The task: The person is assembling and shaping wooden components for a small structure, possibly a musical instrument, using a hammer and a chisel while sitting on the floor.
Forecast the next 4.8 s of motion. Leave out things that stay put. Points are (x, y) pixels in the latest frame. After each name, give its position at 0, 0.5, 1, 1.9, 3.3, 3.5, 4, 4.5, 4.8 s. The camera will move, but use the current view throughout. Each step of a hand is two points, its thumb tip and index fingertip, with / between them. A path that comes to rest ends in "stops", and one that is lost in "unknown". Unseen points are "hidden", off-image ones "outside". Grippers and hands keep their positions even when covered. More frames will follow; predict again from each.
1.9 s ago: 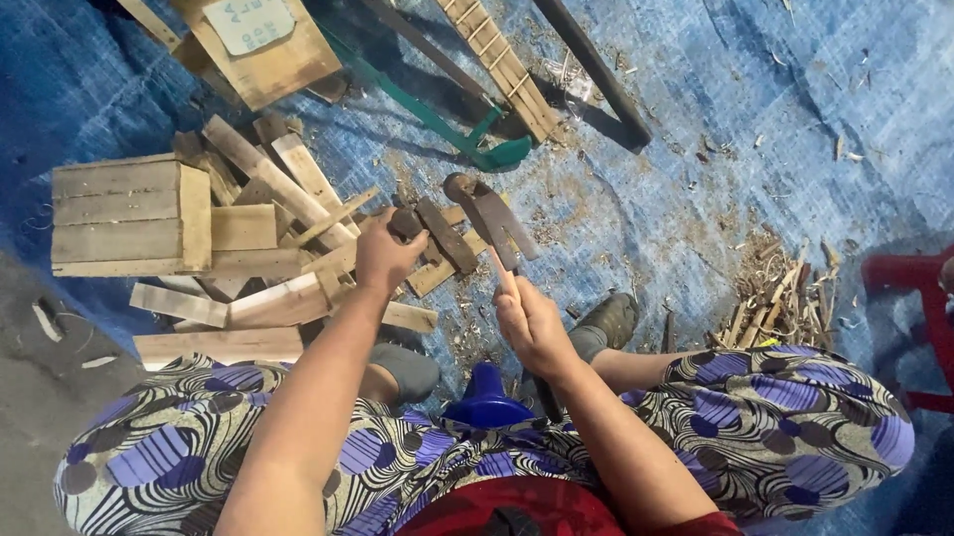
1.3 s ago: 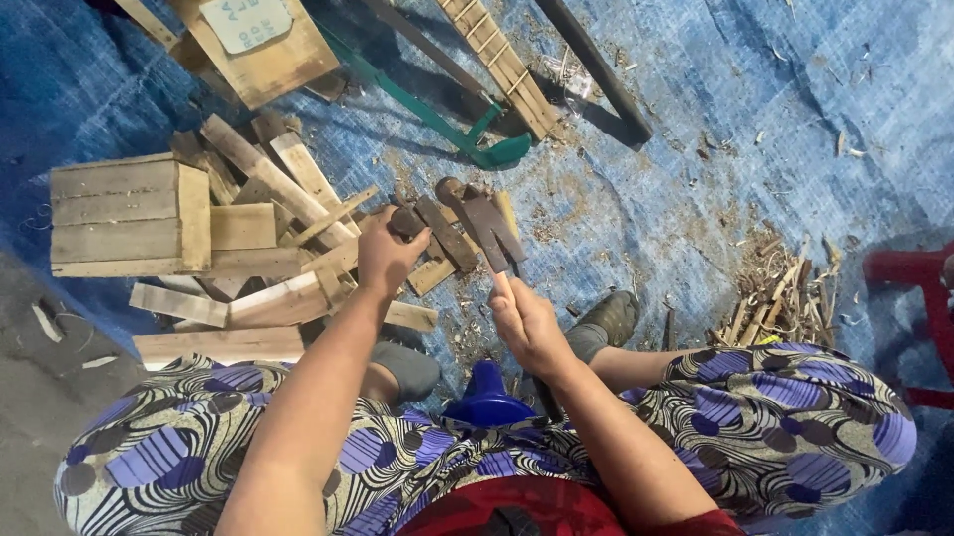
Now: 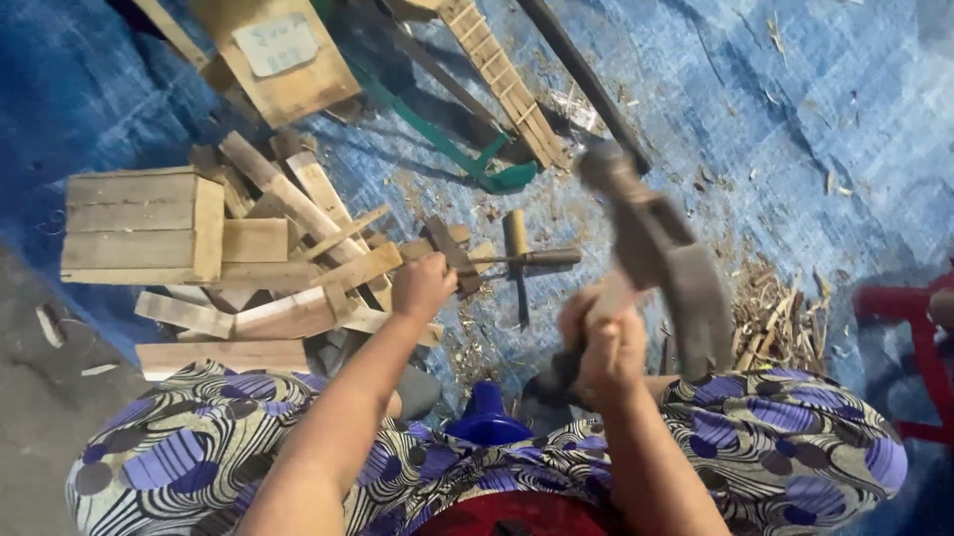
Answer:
claw hammer: (619, 290) (633, 231) (644, 256) (644, 256) hidden hidden hidden hidden hidden
open wooden box: (140, 226) (140, 226) (140, 226) (140, 226) (140, 226) (140, 226) (140, 226) (179, 270) (173, 267)
left hand: (452, 274)/(436, 280) (370, 378)/(371, 348) (358, 388)/(349, 361) (374, 392)/(361, 358) (584, 396)/(564, 373) (637, 395)/(622, 373) (362, 292)/(332, 276) (217, 294)/(239, 302) (185, 285)/(211, 286)
right hand: (597, 307)/(565, 326) (622, 244)/(633, 244) (480, 269)/(482, 265) (620, 311)/(616, 301) (501, 220)/(500, 215) (526, 213)/(522, 195) (557, 320)/(526, 287) (536, 314)/(504, 286) (526, 319)/(502, 289)

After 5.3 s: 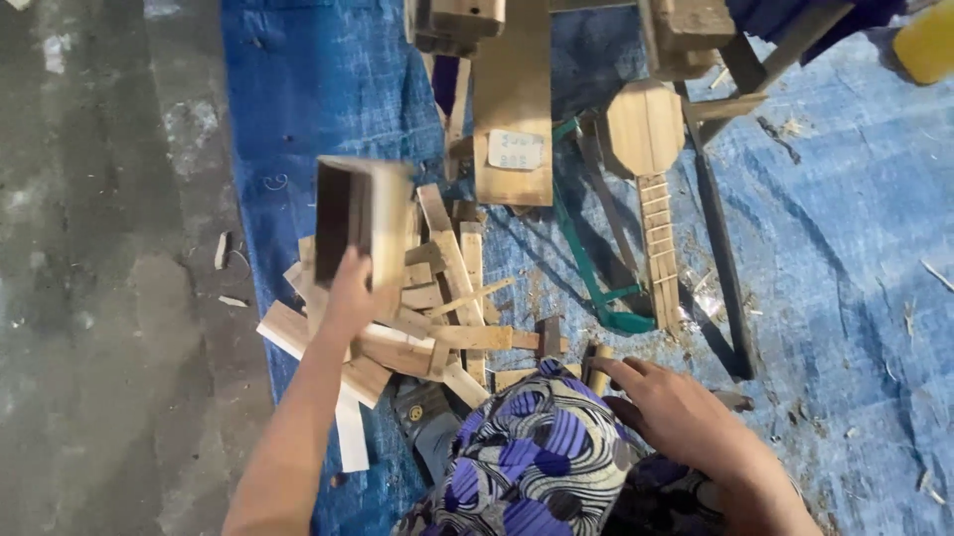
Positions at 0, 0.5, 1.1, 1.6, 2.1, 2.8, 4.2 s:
chisel with dark handle: (558, 371) (558, 371) (558, 371) (558, 371) (558, 371) (558, 371) (563, 402)
chisel with light wooden handle: (599, 372) (599, 372) (599, 372) (599, 372) (599, 372) (599, 372) (560, 407)
open wooden box: (362, 226) (421, 292) (422, 274) (498, 283) (388, 219) (376, 237) (376, 237)
short wide wooden plank: (304, 280) (304, 280) (304, 280) (304, 280) (304, 280) (292, 267) (547, 333)
left hand: (391, 283)/(374, 256) (399, 345)/(401, 336) (426, 313)/(423, 305) (426, 254)/(434, 256) (339, 245)/(354, 241) (312, 305)/(291, 309) (537, 293)/(521, 293)
right hand: (614, 406)/(596, 361) (611, 410)/(601, 360) (634, 407)/(631, 360) (612, 384)/(607, 337) (607, 380)/(600, 332) (598, 373)/(590, 324) (591, 387)/(594, 359)

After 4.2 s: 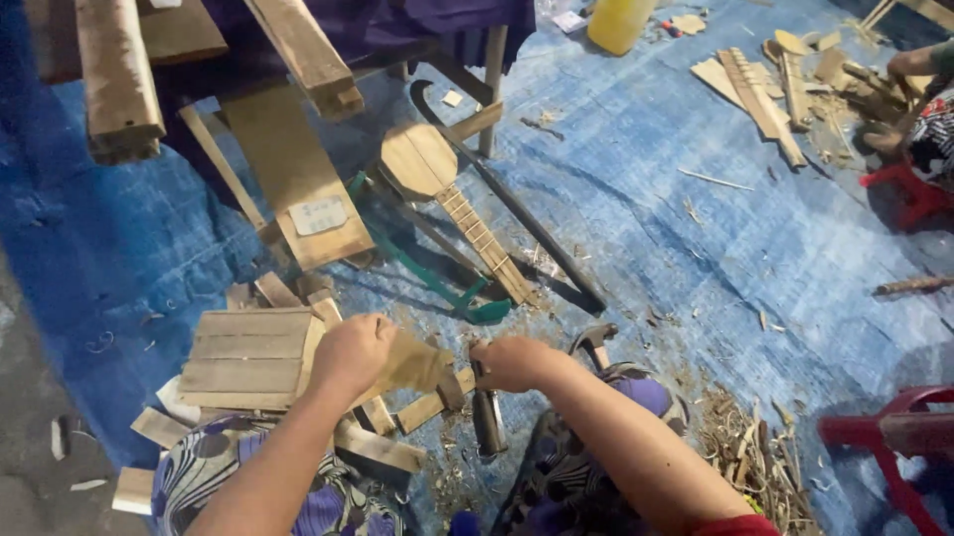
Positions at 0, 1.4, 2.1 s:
chisel with dark handle: (483, 409) (486, 355) (522, 359)
chisel with light wooden handle: (496, 414) (501, 368) (536, 370)
short wide wooden plank: (405, 362) (420, 379) (407, 379)
left hand: (389, 332)/(382, 338) (394, 365)/(394, 373) (407, 348)/(399, 358)
right hand: (481, 386)/(479, 360) (485, 406)/(497, 379) (516, 400)/(523, 372)

